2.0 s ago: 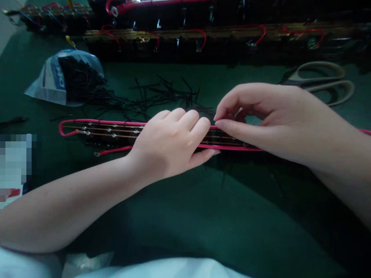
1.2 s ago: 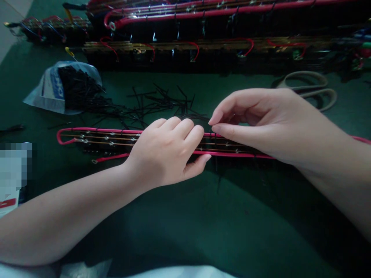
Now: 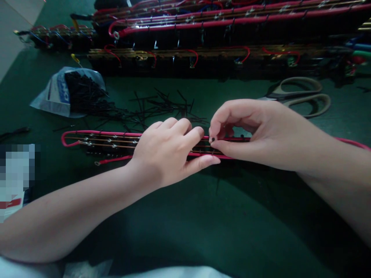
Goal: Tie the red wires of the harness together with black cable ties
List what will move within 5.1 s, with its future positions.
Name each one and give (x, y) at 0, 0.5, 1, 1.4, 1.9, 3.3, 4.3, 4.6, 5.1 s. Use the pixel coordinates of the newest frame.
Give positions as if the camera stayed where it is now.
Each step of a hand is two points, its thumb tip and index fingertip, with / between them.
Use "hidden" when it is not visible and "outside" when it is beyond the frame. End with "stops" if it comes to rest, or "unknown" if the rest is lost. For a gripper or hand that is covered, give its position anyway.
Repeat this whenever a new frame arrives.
black cable tie: (212, 145) (212, 145) (213, 147) (212, 147) (210, 149) (213, 149) (211, 155) (211, 156) (211, 160)
left hand: (216, 156)/(194, 138) (213, 151)/(195, 137) (212, 151)/(195, 138) (215, 154)/(194, 138) (215, 154)/(195, 137) (210, 151)/(209, 150) (209, 155)/(207, 162) (214, 163)/(207, 168) (214, 177)/(211, 182)
right hand: (211, 145)/(213, 140) (213, 140)/(236, 140) (218, 140)/(250, 143) (220, 142)/(251, 152) (210, 143)/(226, 147) (218, 143)/(264, 145) (209, 156)/(208, 151) (213, 157)/(210, 155) (217, 152)/(210, 158)

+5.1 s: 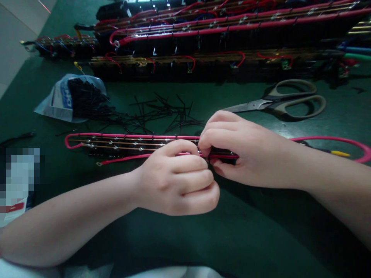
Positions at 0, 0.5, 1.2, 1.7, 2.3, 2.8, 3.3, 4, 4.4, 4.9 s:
black socket strip with red wire harness: (206, 151) (206, 150) (206, 150) (198, 146) (191, 146) (186, 147) (190, 150) (198, 151) stops
black cable tie: (209, 161) (212, 160) (210, 159) hidden hidden (198, 165) stops
left hand: (212, 178)/(210, 183) (214, 168)/(212, 175) (209, 167)/(208, 174) (209, 170)/(207, 179) (218, 173)/(217, 169) (156, 151)/(162, 141) (160, 161)/(177, 138) (197, 147)/(188, 148) stops
right hand: (215, 154)/(208, 159) (213, 160)/(209, 160) (212, 154)/(210, 162) (209, 153)/(194, 150) (200, 155)/(189, 142) (207, 155)/(197, 140) (206, 160)/(201, 146) (204, 160)/(204, 153) (201, 160)/(204, 151) (199, 158)/(203, 151)

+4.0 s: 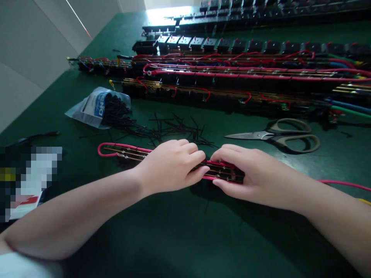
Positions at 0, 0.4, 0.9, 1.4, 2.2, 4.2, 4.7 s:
black socket strip with red wire harness: (208, 170) (207, 169) (206, 170) (206, 171) (207, 171) (203, 172) (194, 171)
left hand: (207, 166)/(197, 165) (207, 166)/(198, 164) (206, 165)/(198, 165) (205, 165)/(198, 164) (209, 167)/(199, 165) (199, 174)/(197, 162) (204, 180)/(204, 153)
right hand: (213, 179)/(213, 172) (211, 179)/(212, 171) (209, 177)/(211, 170) (209, 177)/(212, 171) (210, 177)/(211, 171) (250, 249)/(255, 244) (289, 141)/(279, 136)

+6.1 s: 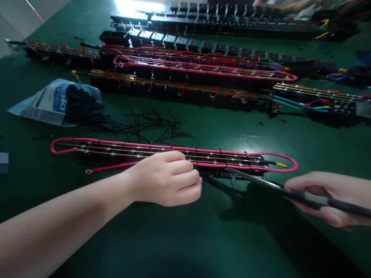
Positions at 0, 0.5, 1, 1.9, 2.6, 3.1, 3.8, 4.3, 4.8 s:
grey-handled scissors: (293, 193) (291, 192) (285, 189) (262, 193) (251, 188) (246, 187) (233, 171) (227, 175) (225, 177)
left hand: (198, 180)/(189, 185) (197, 179)/(190, 182) (197, 179)/(189, 182) (195, 173)/(181, 179) (189, 171)/(180, 177) (185, 178)/(176, 178) (188, 178)/(190, 167) (180, 173)/(180, 161) (161, 149)/(156, 132)
right hand: (313, 215)/(303, 215) (307, 210)/(299, 211) (289, 206)/(291, 208) (251, 210)/(254, 198) (234, 212)/(251, 202) (245, 218)/(248, 199) (238, 187)/(232, 173) (237, 184)/(231, 170) (234, 188)/(228, 174)

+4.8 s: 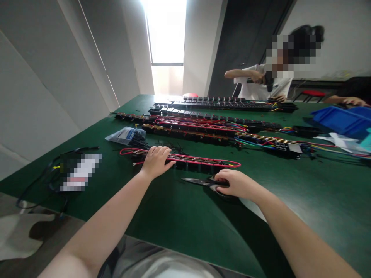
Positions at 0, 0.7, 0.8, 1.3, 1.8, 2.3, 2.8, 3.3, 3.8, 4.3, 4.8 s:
black socket strip with red wire harness: (179, 162) (177, 165) (181, 171) (183, 172) (197, 191) stops
grey-handled scissors: (210, 183) (261, 159) (262, 163) (250, 169) (246, 168) (248, 169) stops
left hand: (172, 160)/(171, 151) (167, 163)/(166, 156) (167, 163)/(165, 157) (171, 169)/(169, 162) (189, 189)/(179, 181) (183, 162)/(182, 156) (182, 163)/(182, 157) (181, 165)/(181, 159) (178, 171)/(178, 164) (181, 171)/(180, 164) (183, 172)/(182, 165)
right hand: (214, 187)/(211, 180) (264, 162)/(265, 158) (264, 165)/(265, 160) (255, 172)/(254, 169) (244, 165)/(243, 162) (207, 160)/(208, 161) (187, 177)/(187, 173) unknown

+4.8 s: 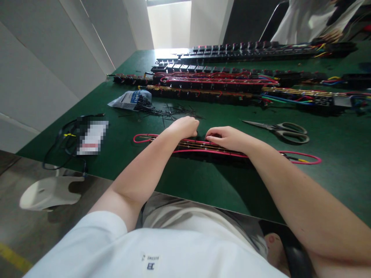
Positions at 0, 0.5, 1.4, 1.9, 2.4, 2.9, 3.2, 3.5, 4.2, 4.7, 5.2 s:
black socket strip with red wire harness: (216, 151) (216, 151) (216, 151) (216, 151) (216, 151) (216, 151) (216, 151) (218, 153) (225, 141) (230, 140) (228, 143)
black cable tie: hidden (201, 130) (215, 130) (217, 130) (217, 124) (218, 124) (213, 125) (218, 121) (208, 127) stops
left hand: (199, 136)/(197, 129) (202, 136)/(201, 130) (215, 121)/(217, 121) (213, 114)/(217, 114) (213, 129)/(218, 128) (215, 128)/(218, 131) (204, 135)/(200, 127) (184, 151)/(188, 145) (197, 138)/(196, 133) (203, 135)/(198, 133) (205, 138)/(200, 133)
right hand: (204, 140)/(204, 137) (204, 140)/(204, 137) (211, 123)/(211, 122) (212, 123)/(215, 124) (216, 118)/(215, 117) (218, 116)/(216, 116) (220, 113)/(218, 114) (225, 106)/(223, 109) (207, 119)/(207, 121) (208, 124)/(207, 126) (209, 126)/(207, 128)

